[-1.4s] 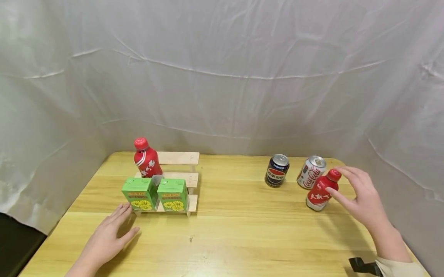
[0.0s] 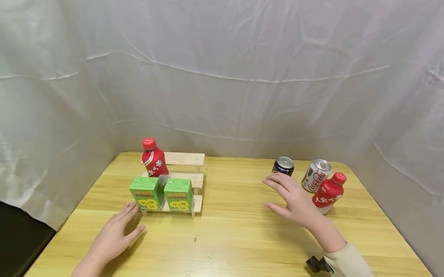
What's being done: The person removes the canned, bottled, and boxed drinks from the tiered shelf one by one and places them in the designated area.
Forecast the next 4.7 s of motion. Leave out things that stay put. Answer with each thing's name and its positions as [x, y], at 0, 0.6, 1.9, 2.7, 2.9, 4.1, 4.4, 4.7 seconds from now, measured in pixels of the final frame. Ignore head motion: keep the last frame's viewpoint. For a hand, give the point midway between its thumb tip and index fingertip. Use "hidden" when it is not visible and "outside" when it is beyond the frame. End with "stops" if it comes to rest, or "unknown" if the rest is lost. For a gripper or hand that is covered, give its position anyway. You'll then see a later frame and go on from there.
right hand: [265, 192] [234, 182] [191, 165] [164, 161] [162, 159] [155, 159] stops

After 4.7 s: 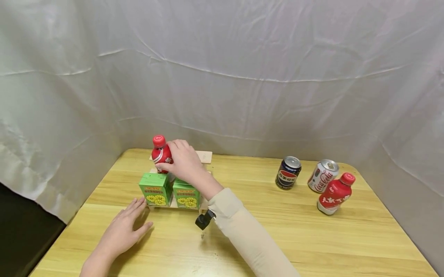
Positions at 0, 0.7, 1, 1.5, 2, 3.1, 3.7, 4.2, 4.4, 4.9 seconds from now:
red drink bottle: [162, 156] [173, 155] [184, 153] [204, 154] [221, 163] [263, 178] [279, 186] [290, 190] [293, 190] [297, 190]
right hand: [164, 156] [174, 152] [184, 151] [203, 152] [221, 160] [263, 177] [280, 185] [291, 189] [295, 189] [299, 188]

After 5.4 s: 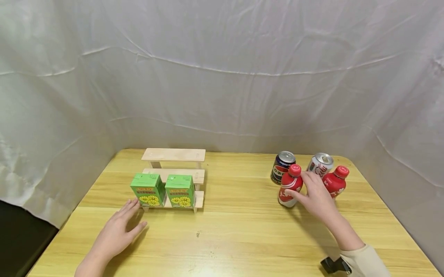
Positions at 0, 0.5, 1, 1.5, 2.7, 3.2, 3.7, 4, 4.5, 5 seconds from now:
right hand: [292, 183] [297, 185] [299, 185] [303, 179] [248, 195] [218, 191] [198, 181] [189, 180] [181, 182] [180, 184]

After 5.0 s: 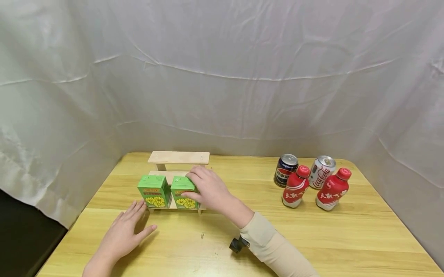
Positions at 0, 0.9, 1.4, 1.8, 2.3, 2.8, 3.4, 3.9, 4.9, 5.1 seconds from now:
green drink carton: [185, 192] [193, 195] [213, 195] [238, 195] [267, 201] [296, 205] [325, 209] [341, 216] [345, 222] [345, 220]
right hand: [185, 186] [193, 190] [213, 191] [237, 192] [269, 198] [298, 201] [329, 205] [341, 212] [345, 217] [346, 215]

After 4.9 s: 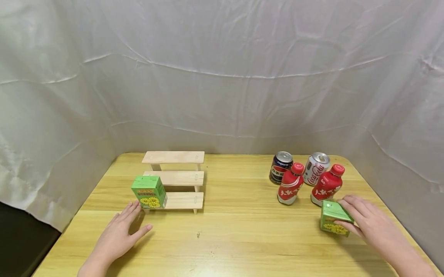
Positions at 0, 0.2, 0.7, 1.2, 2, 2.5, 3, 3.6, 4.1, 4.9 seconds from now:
right hand: [339, 213] [340, 212] [342, 209] [340, 208] [328, 202] [289, 198] [254, 197] [217, 197] [193, 192] [162, 187]

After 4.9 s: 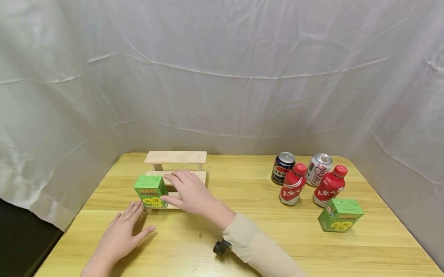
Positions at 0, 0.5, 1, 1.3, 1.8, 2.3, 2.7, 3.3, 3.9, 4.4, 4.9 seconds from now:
green drink carton: [151, 192] [151, 192] [151, 192] [150, 193] [155, 193] [168, 192] [184, 191] [215, 193] [243, 201] [265, 209] [283, 215]
right hand: [164, 187] [154, 184] [150, 184] [150, 186] [155, 186] [169, 186] [185, 185] [214, 189] [242, 198] [264, 206] [281, 210]

